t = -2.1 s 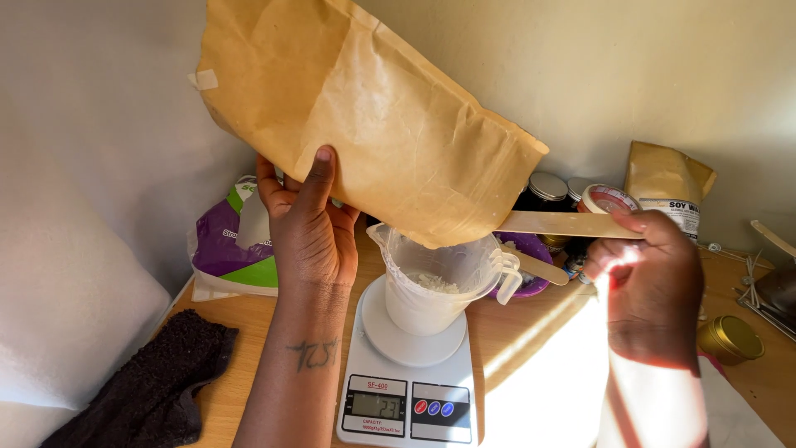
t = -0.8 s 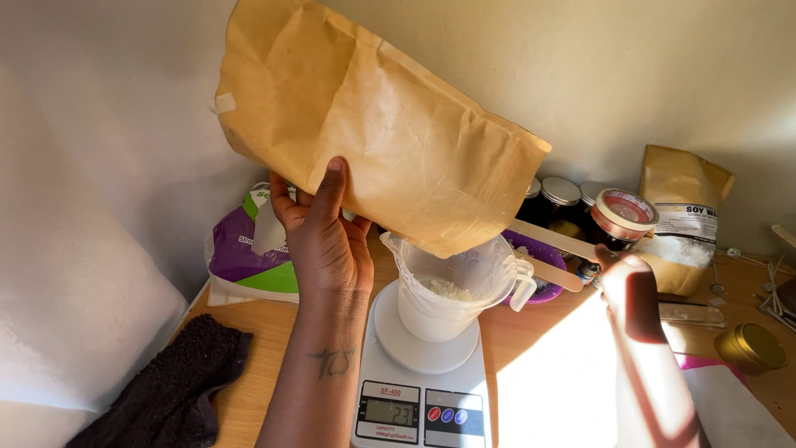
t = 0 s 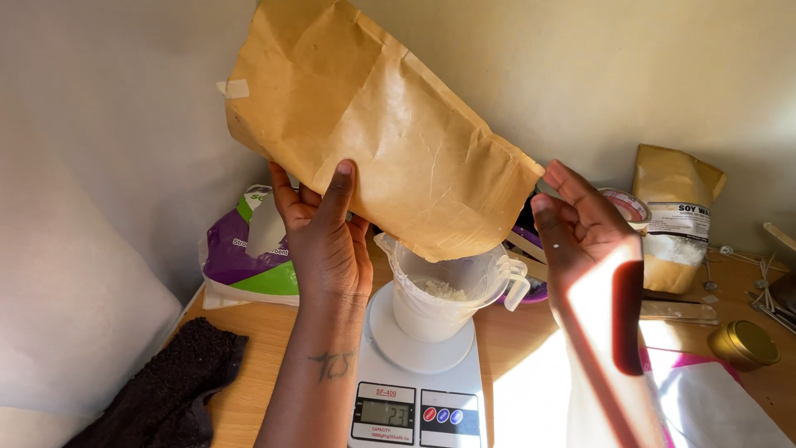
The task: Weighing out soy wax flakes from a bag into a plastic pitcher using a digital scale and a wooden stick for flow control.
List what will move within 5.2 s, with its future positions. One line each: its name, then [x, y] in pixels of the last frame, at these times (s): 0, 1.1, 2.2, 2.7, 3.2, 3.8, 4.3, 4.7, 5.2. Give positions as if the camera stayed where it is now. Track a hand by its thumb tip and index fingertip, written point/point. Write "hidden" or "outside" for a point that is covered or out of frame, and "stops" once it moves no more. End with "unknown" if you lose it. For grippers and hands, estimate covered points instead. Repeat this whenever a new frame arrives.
brown kraft paper wax bag: [379, 131] [402, 140] [409, 138] [407, 138] [403, 139] [403, 138] [403, 138] [405, 137] [419, 133]
left hand: [346, 169]/[275, 149] [377, 174]/[293, 130] [389, 179]/[295, 121] [387, 178]/[294, 121] [382, 177]/[290, 121] [382, 178]/[290, 119] [378, 177]/[291, 118] [380, 175]/[293, 116] [390, 183]/[314, 118]
right hand: [544, 204]/[557, 167] [537, 215]/[533, 212] [542, 217]/[539, 214] [541, 219]/[534, 217] [539, 220]/[530, 220] [536, 223]/[526, 225] [537, 225]/[528, 227] [540, 224]/[530, 227] [540, 222]/[532, 222]

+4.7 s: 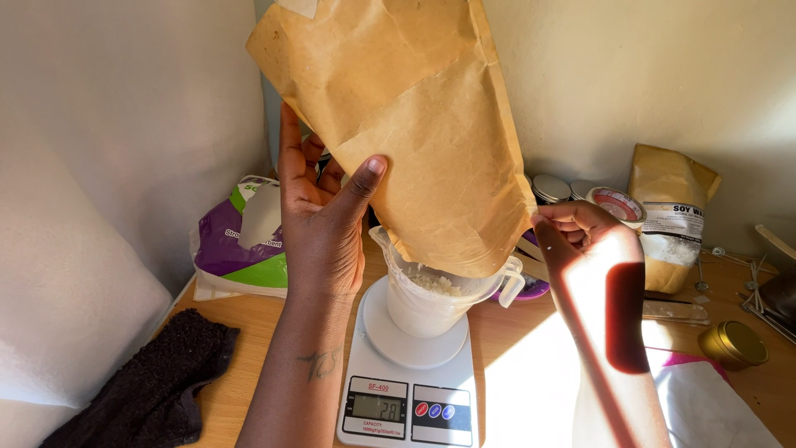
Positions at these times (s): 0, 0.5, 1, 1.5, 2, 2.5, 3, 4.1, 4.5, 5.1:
brown kraft paper wax bag: [404, 127] [419, 123] [425, 123] [418, 119] [429, 126] [423, 129] [416, 124] stops
left hand: [378, 164]/[289, 102] [388, 172]/[311, 104] [402, 178]/[328, 103] [391, 173]/[322, 106] [399, 174]/[321, 106] [395, 174]/[315, 108] [391, 171]/[313, 107] [391, 170]/[316, 101] [385, 166]/[316, 104] [386, 166]/[322, 104]
right hand: [538, 219]/[528, 222] [539, 217]/[530, 217] [545, 215]/[537, 219] [551, 216]/[541, 219] [546, 226]/[541, 228] [541, 230]/[534, 230] [551, 219]/[543, 221] [552, 221]/[543, 223] [550, 221]/[541, 224] [559, 220]/[552, 218]

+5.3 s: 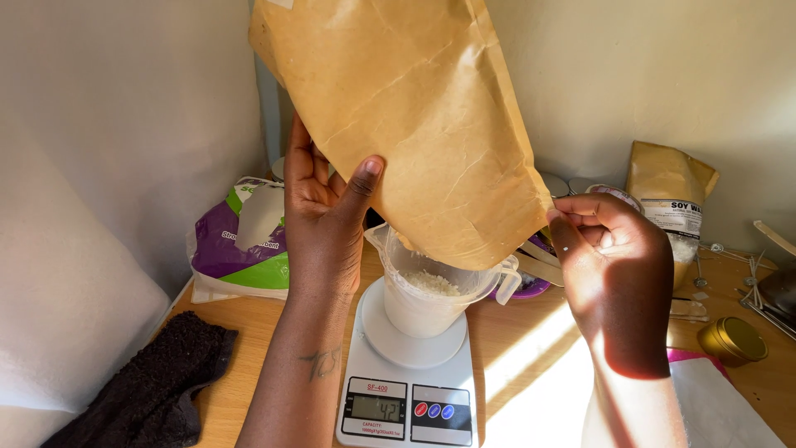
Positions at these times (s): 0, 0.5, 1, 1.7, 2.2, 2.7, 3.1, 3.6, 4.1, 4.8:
brown kraft paper wax bag: [405, 119] [403, 122] [406, 125] [410, 123] [410, 125] [416, 129] [414, 127] [415, 127] [432, 127] [435, 127]
left hand: [375, 163]/[311, 102] [376, 162]/[291, 99] [377, 162]/[325, 101] [374, 165]/[308, 107] [374, 165]/[308, 102] [380, 168]/[310, 104] [378, 169]/[311, 104] [387, 170]/[320, 104] [402, 177]/[316, 100] [405, 179]/[314, 96]
right hand: [555, 215]/[547, 215] [558, 215]/[554, 211] [555, 217]/[547, 218] [560, 216]/[555, 213] [551, 222]/[541, 223] [549, 230]/[539, 230] [548, 228]/[541, 228] [548, 228]/[543, 229] [554, 234]/[548, 234] [549, 237]/[545, 238]

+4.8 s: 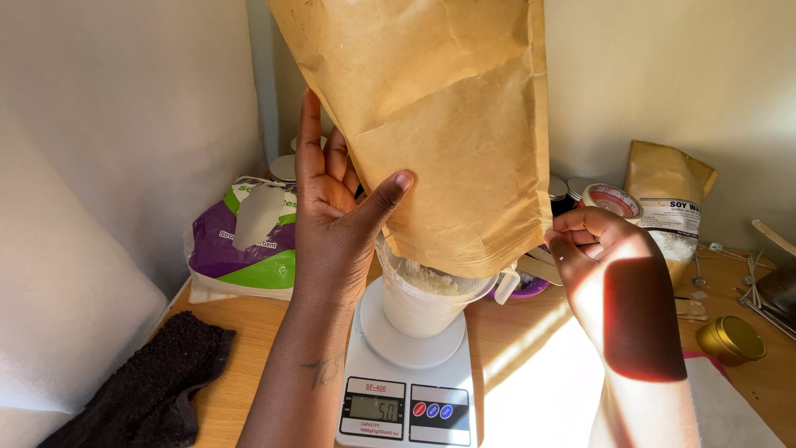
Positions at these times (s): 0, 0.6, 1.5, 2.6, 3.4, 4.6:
brown kraft paper wax bag: [433, 124] [430, 130] [434, 129] [441, 127] [434, 132] [459, 139]
left hand: [402, 177]/[311, 93] [400, 173]/[320, 103] [410, 180]/[332, 101] [410, 180]/[326, 96] [407, 174]/[378, 119] [395, 162]/[405, 113]
right hand: [548, 235]/[544, 236] [550, 233]/[538, 237] [541, 242]/[534, 242] [545, 229]/[541, 254] [541, 232]/[523, 233] [525, 242]/[521, 269]

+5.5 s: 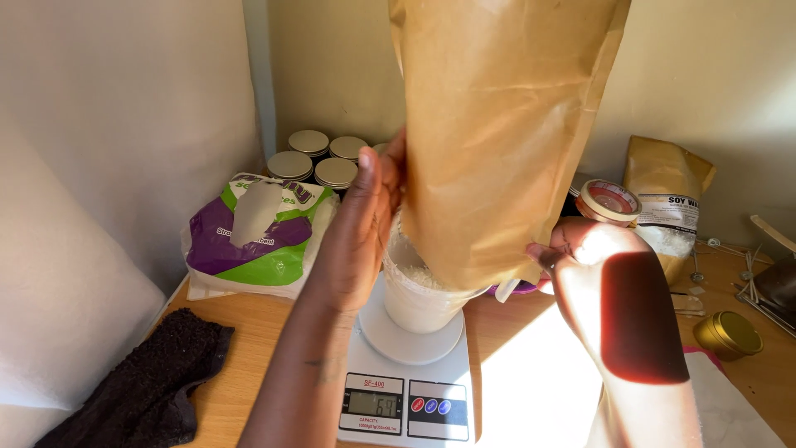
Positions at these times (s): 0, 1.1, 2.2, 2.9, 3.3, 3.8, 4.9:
brown kraft paper wax bag: [498, 134] [440, 125] [474, 131] [493, 131] [467, 127] [343, 119] [363, 170]
left hand: [355, 153]/[419, 123] [358, 147]/[341, 121] [354, 146]/[388, 104] [360, 152]/[374, 115] [391, 157]/[409, 118] [374, 147]/[327, 126] [302, 140]/[366, 135]
right hand: [539, 250]/[531, 278] [520, 234]/[515, 250] [529, 246]/[530, 262] [532, 242]/[563, 278] [517, 235]/[530, 259] [585, 237]/[561, 194] [570, 252]/[574, 257]

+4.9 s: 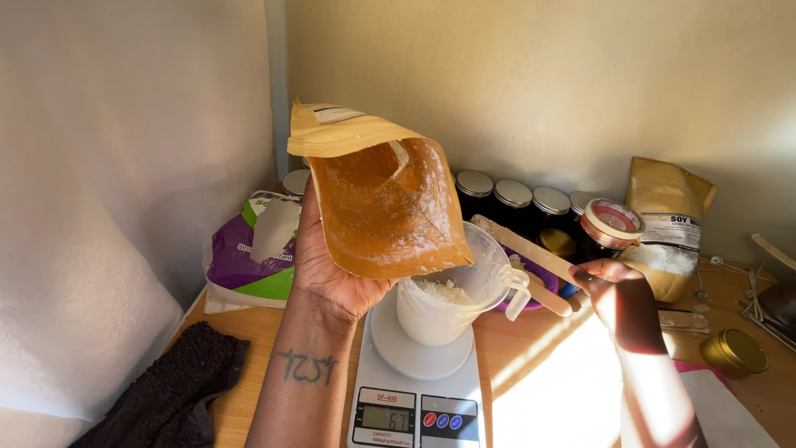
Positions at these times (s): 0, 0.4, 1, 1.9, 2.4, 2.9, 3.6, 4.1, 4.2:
brown kraft paper wax bag: [379, 193] [380, 193] [338, 168] [375, 159] [340, 141] [371, 153] [297, 155] [315, 168] [316, 169]
wax-tipped wooden stick: [529, 250] [576, 216] [640, 244] [529, 265] [528, 253] [551, 269] [527, 263] [503, 270] [500, 266]
left hand: [325, 166]/[382, 160] [321, 160]/[377, 155] [302, 146]/[341, 161] [392, 174]/[356, 149] [356, 165]/[326, 144] [393, 173]/[351, 145] [297, 165]/[296, 161] [286, 160]/[320, 156] [285, 155]/[322, 158]
right hand: [572, 268]/[576, 273] [648, 245]/[646, 243] [772, 367]/[741, 357] [556, 270]/[533, 248] [586, 264]/[586, 239] [572, 283]/[571, 275] [571, 260]/[557, 263] [539, 268]/[542, 246] [548, 262]/[548, 239]

